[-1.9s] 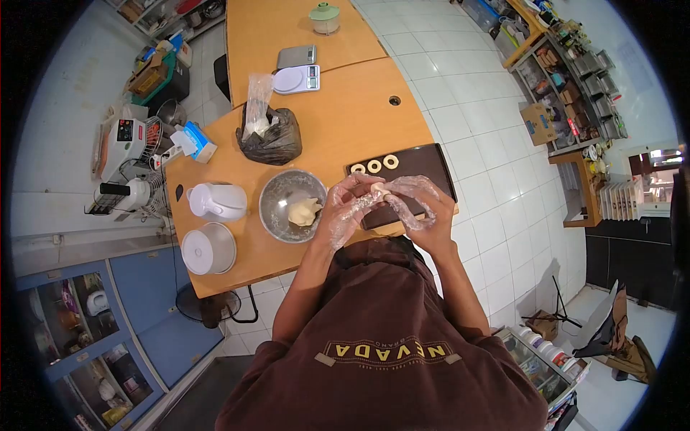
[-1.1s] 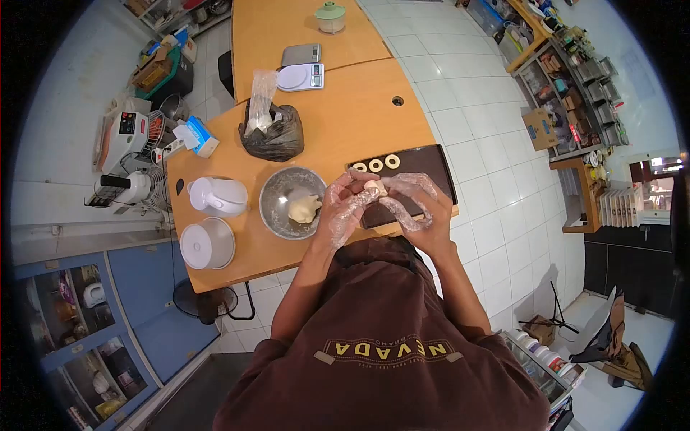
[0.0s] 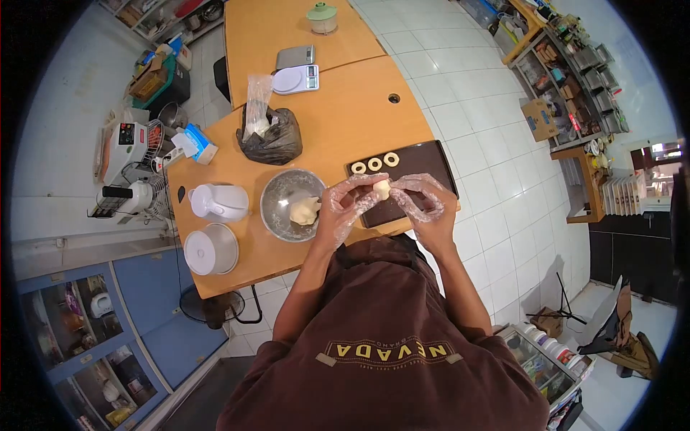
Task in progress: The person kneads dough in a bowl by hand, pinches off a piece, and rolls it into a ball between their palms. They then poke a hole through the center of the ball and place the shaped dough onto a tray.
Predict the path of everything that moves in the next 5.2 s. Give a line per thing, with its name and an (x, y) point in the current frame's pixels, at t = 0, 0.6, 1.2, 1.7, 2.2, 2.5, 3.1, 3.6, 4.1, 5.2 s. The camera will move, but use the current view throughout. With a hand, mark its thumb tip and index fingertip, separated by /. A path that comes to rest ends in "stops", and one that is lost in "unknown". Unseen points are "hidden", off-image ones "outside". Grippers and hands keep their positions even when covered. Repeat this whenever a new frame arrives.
small piece of pale dough: (382, 190) (380, 191) (378, 190) (380, 184) (388, 185) (391, 187) (394, 183) (391, 184) (382, 181) (388, 183)
right hand: (395, 195)/(396, 185) (397, 199)/(396, 185) (390, 189)/(382, 186) (390, 192)/(390, 176) (386, 193)/(391, 167) (390, 194)/(392, 177) (393, 192)/(398, 178) (391, 192)/(396, 177) (390, 193)/(389, 172) (392, 193)/(396, 175)

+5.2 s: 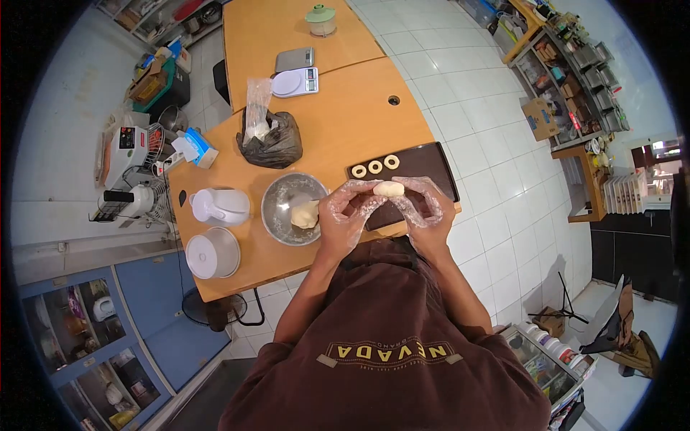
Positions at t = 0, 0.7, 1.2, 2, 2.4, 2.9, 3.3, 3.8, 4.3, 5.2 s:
small piece of pale dough: (388, 189) (388, 197) (390, 190) (387, 200) (383, 202) (379, 198) (380, 205) (376, 197) (371, 196) (362, 200)
left hand: (378, 201)/(376, 184) (382, 213)/(378, 190) (377, 202)/(372, 184) (379, 207)/(383, 190) (381, 210)/(383, 192) (380, 205)/(383, 188) (376, 212)/(380, 199) (362, 192)/(372, 180) (365, 198)/(373, 183) (351, 201)/(361, 190)
right hand: (392, 199)/(396, 181) (390, 210)/(397, 187) (392, 200)/(396, 182) (399, 210)/(398, 192) (396, 206)/(395, 192) (393, 202)/(390, 189) (397, 211)/(392, 195) (384, 207)/(382, 185) (385, 199)/(382, 187) (368, 207)/(366, 189)

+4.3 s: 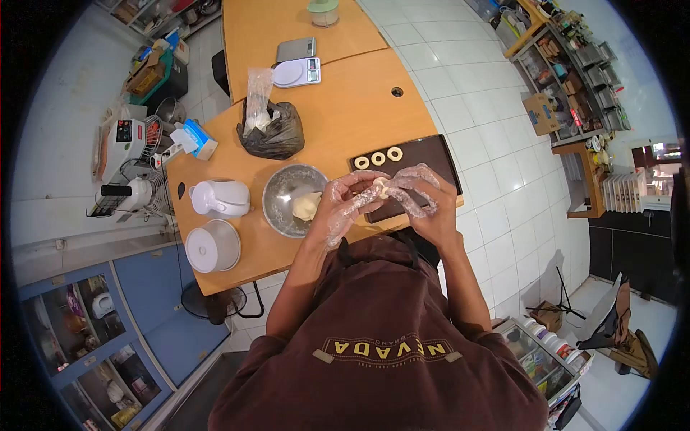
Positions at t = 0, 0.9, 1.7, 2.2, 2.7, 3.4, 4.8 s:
small piece of pale dough: (381, 189) (372, 193) (357, 181) (359, 177) (364, 164) (388, 158) (389, 154)
left hand: (374, 191)/(382, 175) (360, 194)/(370, 183) (350, 191)/(353, 167) (349, 182)/(355, 164) (351, 167)/(357, 149) (377, 162)/(384, 149) (384, 159)/(381, 152)
right hand: (395, 192)/(392, 180) (379, 200)/(377, 182) (366, 188)/(366, 169) (371, 181)/(371, 167) (377, 172)/(377, 152) (390, 167)/(385, 151) (393, 163)/(390, 151)

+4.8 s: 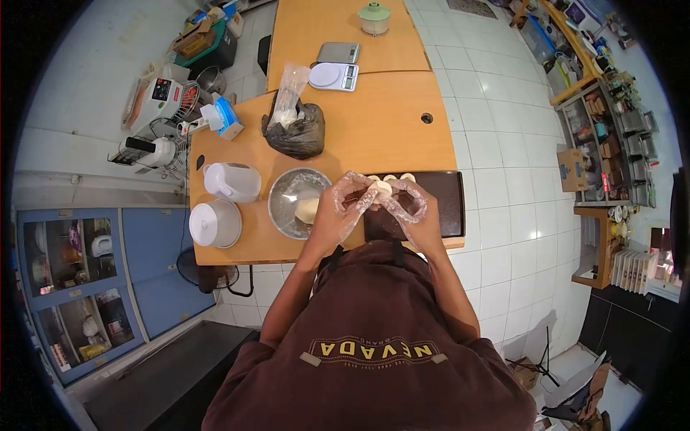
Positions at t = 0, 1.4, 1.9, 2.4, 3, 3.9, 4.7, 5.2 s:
small piece of pale dough: (382, 190) (392, 196) (389, 191) (391, 200) (394, 215) (389, 211) (383, 200) (386, 203)
left hand: (374, 194)/(374, 186) (381, 194)/(385, 189) (384, 201)/(383, 186) (380, 203)/(386, 193) (384, 211)/(392, 205) (376, 203)/(385, 193) (374, 200)/(380, 186) (375, 201)/(381, 191)
right hand: (384, 200)/(385, 187) (401, 202)/(394, 189) (395, 198)/(394, 183) (397, 206)/(397, 187) (392, 235)/(388, 201) (394, 222)/(391, 201) (394, 217)/(392, 193) (399, 212)/(396, 196)

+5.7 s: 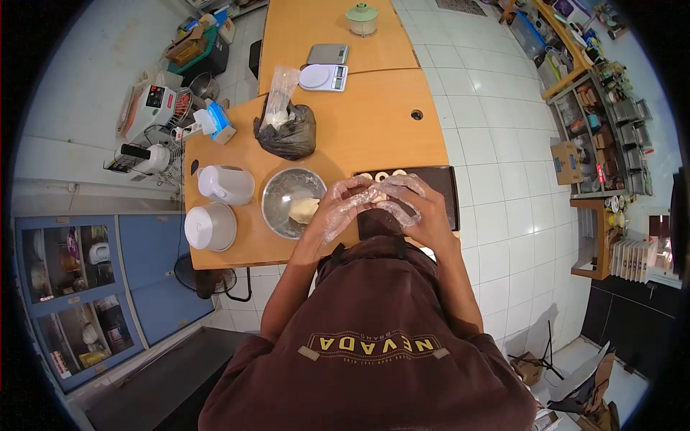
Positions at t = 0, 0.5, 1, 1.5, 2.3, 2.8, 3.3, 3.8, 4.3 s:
right hand: (388, 207)/(384, 185) (386, 201)/(387, 183) (395, 192)/(393, 181) (390, 203)/(387, 185) (388, 210)/(387, 190) (389, 209)/(387, 191) (387, 208)/(385, 190) (389, 195)/(389, 180) (392, 195)/(391, 181)

